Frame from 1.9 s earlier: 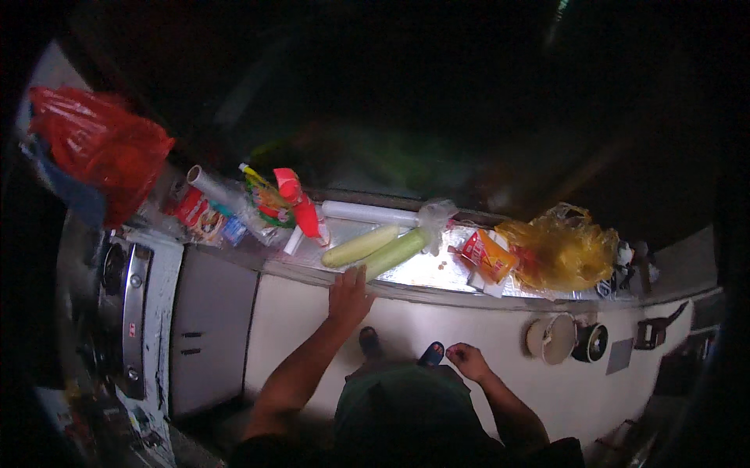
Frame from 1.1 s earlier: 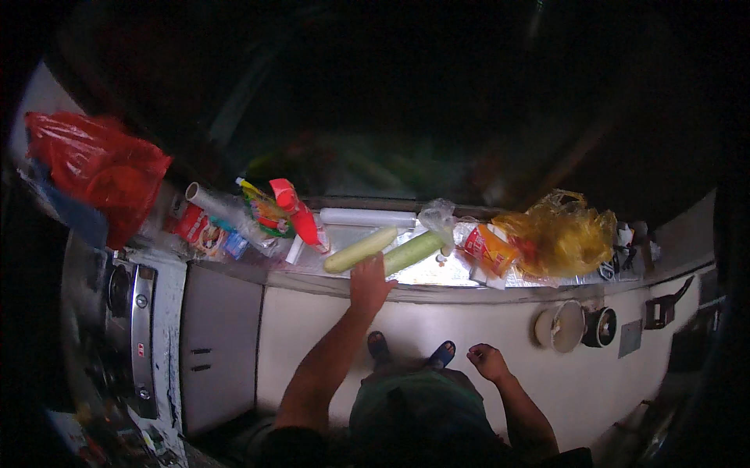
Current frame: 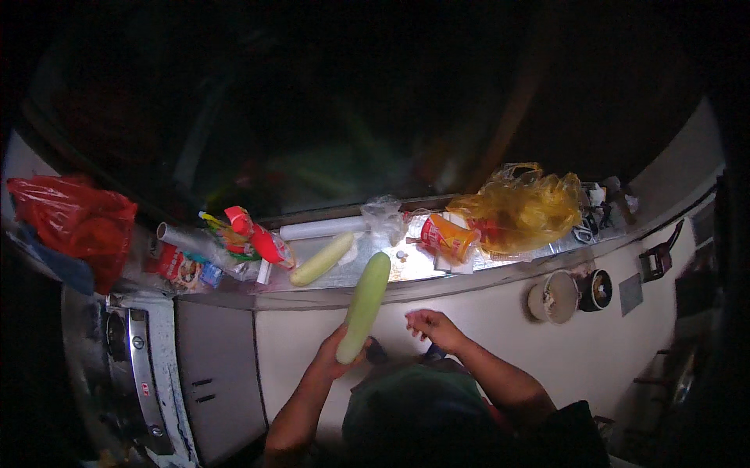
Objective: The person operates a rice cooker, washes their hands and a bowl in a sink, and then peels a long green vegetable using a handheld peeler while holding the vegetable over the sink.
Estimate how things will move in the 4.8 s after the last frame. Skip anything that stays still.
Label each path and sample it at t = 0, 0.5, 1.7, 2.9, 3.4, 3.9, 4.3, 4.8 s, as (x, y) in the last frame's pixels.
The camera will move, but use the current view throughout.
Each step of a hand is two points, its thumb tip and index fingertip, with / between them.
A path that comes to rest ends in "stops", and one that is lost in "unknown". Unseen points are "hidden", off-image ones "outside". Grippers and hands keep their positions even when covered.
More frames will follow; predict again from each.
long green gourd: (364, 307) (421, 321) (627, 367) (664, 318) (687, 333) (691, 353) (687, 358) (686, 350)
left hand: (341, 325)/(363, 327) (398, 352)/(405, 331) (625, 362)/(617, 365) (664, 318)/(660, 321) (684, 341)/(683, 335) (688, 363)/(689, 352) (685, 370)/(685, 360) (684, 360)/(683, 355)
right hand: (412, 321)/(407, 320) (454, 290)/(430, 287) (604, 388)/(599, 379) (650, 410)/(649, 409) unknown

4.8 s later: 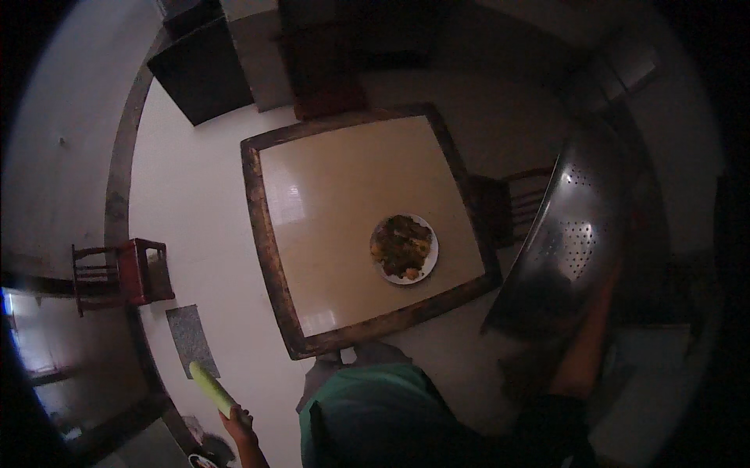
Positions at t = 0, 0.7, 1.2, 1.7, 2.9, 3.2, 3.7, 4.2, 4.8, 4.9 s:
long green gourd: (213, 390) (219, 400) (230, 429) (211, 464) outside outside outside outside outside outside
domed steel food cover: (565, 240) (441, 223) (403, 216) outside stops
left hand: (234, 407)/(226, 403) (243, 417)/(232, 412) (261, 443)/(247, 434) outside/(226, 463) outside outside outside outside outside outside
right hand: (601, 252)/(605, 248) (498, 210)/(510, 197) (430, 185)/(436, 168) (343, 239)/(344, 217) (175, 443)/(176, 441) outside outside outside outside outside

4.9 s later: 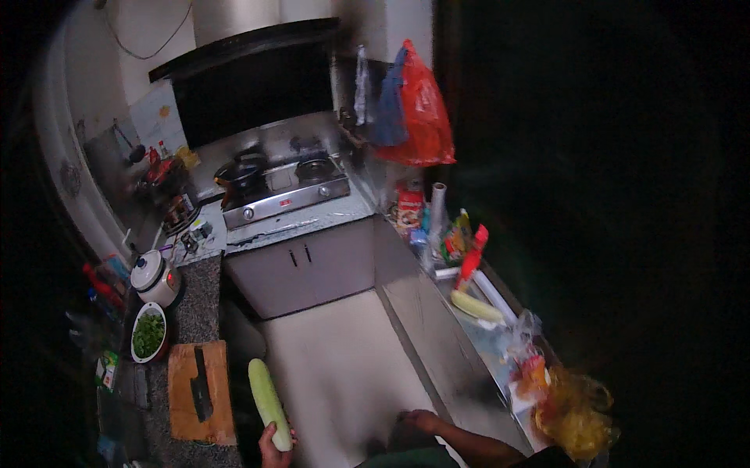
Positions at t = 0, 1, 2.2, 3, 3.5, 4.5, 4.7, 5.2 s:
long green gourd: (268, 404) (209, 437) outside hidden hidden hidden hidden hidden
left hand: (268, 427)/(277, 422) (224, 442)/(228, 441) outside unknown
right hand: (404, 423)/(405, 420) (283, 352)/(283, 351) outside unknown

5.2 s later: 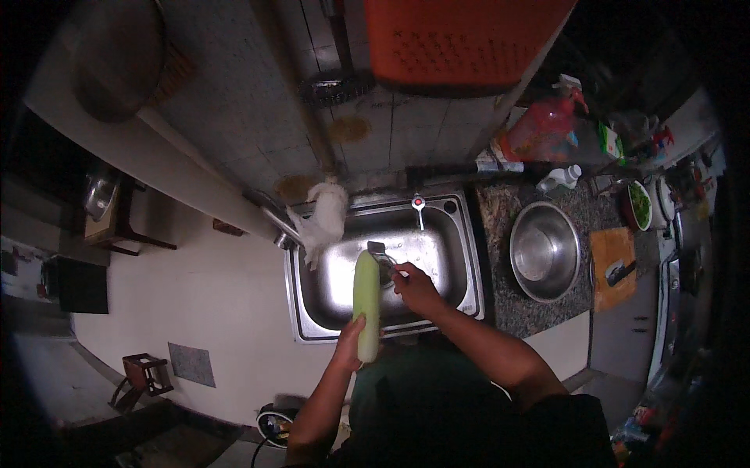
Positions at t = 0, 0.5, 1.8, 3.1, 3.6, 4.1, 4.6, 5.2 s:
long green gourd: (367, 305) (366, 292) (369, 293) (365, 295) (368, 288) (353, 276) (362, 295) (361, 277)
metal vegetable peeler: (384, 261) (377, 281) (386, 255) (385, 253) (380, 273) (394, 315) (383, 255) (380, 298)
left hand: (361, 317)/(372, 317) (359, 295)/(374, 296) (360, 298)/(374, 297) (353, 300)/(371, 301) (360, 287)/(374, 287) (344, 272)/(361, 272) (350, 297)/(369, 297) (353, 273)/(370, 270)
right hand: (392, 275)/(395, 271) (388, 300)/(392, 293) (389, 263)/(391, 263) (391, 267)/(392, 266) (390, 287)/(393, 283) (404, 338)/(403, 331) (390, 268)/(390, 271) (393, 315)/(396, 310)

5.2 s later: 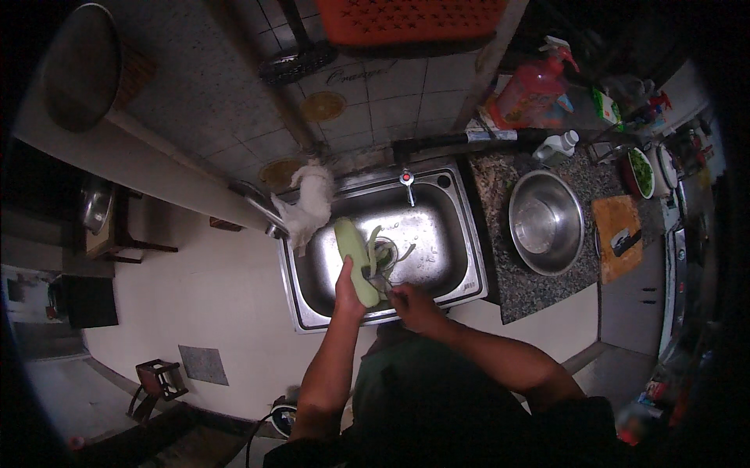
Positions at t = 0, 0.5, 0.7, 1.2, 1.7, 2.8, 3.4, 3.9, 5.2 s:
long green gourd: (356, 261) (355, 271) (360, 277) (357, 274) (353, 264) (361, 273) (353, 262) (355, 267) (350, 259)
metal vegetable peeler: (377, 281) (394, 262) (380, 238) (377, 235) (372, 271) (379, 236) (374, 275) (399, 266) (401, 285)
left hand: (348, 257)/(365, 253) (343, 275)/(361, 273) (349, 281)/(363, 276) (342, 278)/(364, 275) (346, 262)/(360, 259) (350, 275)/(366, 270) (345, 255)/(361, 253) (343, 265)/(363, 261) (337, 253)/(356, 252)
right hand: (392, 298)/(395, 292) (406, 279)/(406, 273) (389, 256)/(394, 249) (387, 249)/(387, 250) (387, 283)/(390, 279) (391, 248)/(391, 251) (390, 291)/(393, 285) (413, 282)/(411, 277) (414, 302)/(412, 300)

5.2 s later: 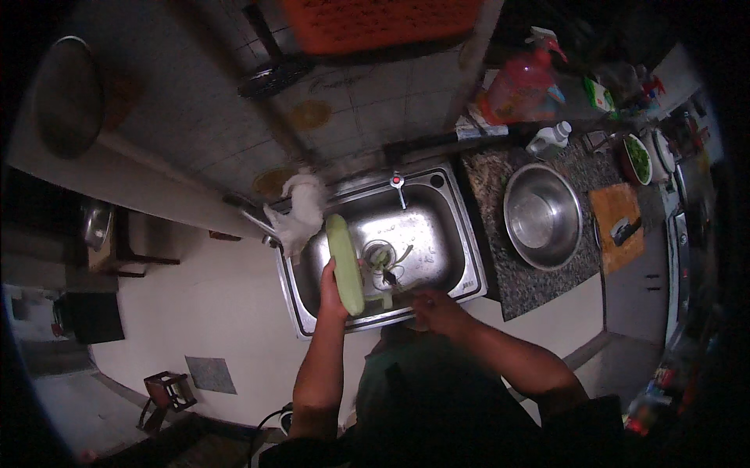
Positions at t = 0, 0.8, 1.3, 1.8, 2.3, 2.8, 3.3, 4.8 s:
long green gourd: (346, 264) (358, 275) (345, 264) (357, 280) (351, 264) (352, 274) (358, 282) (348, 277)
metal vegetable peeler: (397, 288) (370, 265) (399, 287) (372, 244) (379, 287) (394, 269) (375, 250) (391, 272)
left hand: (332, 259)/(351, 257) (345, 267)/(363, 264) (330, 258)/(351, 253) (345, 273)/(368, 272) (341, 256)/(357, 251) (335, 268)/(359, 267) (340, 278)/(359, 273) (334, 268)/(356, 267)
right hand: (411, 304)/(410, 302) (386, 280)/(389, 276) (414, 302)/(412, 300) (383, 259)/(386, 257) (392, 303)/(395, 296) (409, 288)/(412, 280) (388, 268)/(393, 260) (402, 284)/(403, 282)

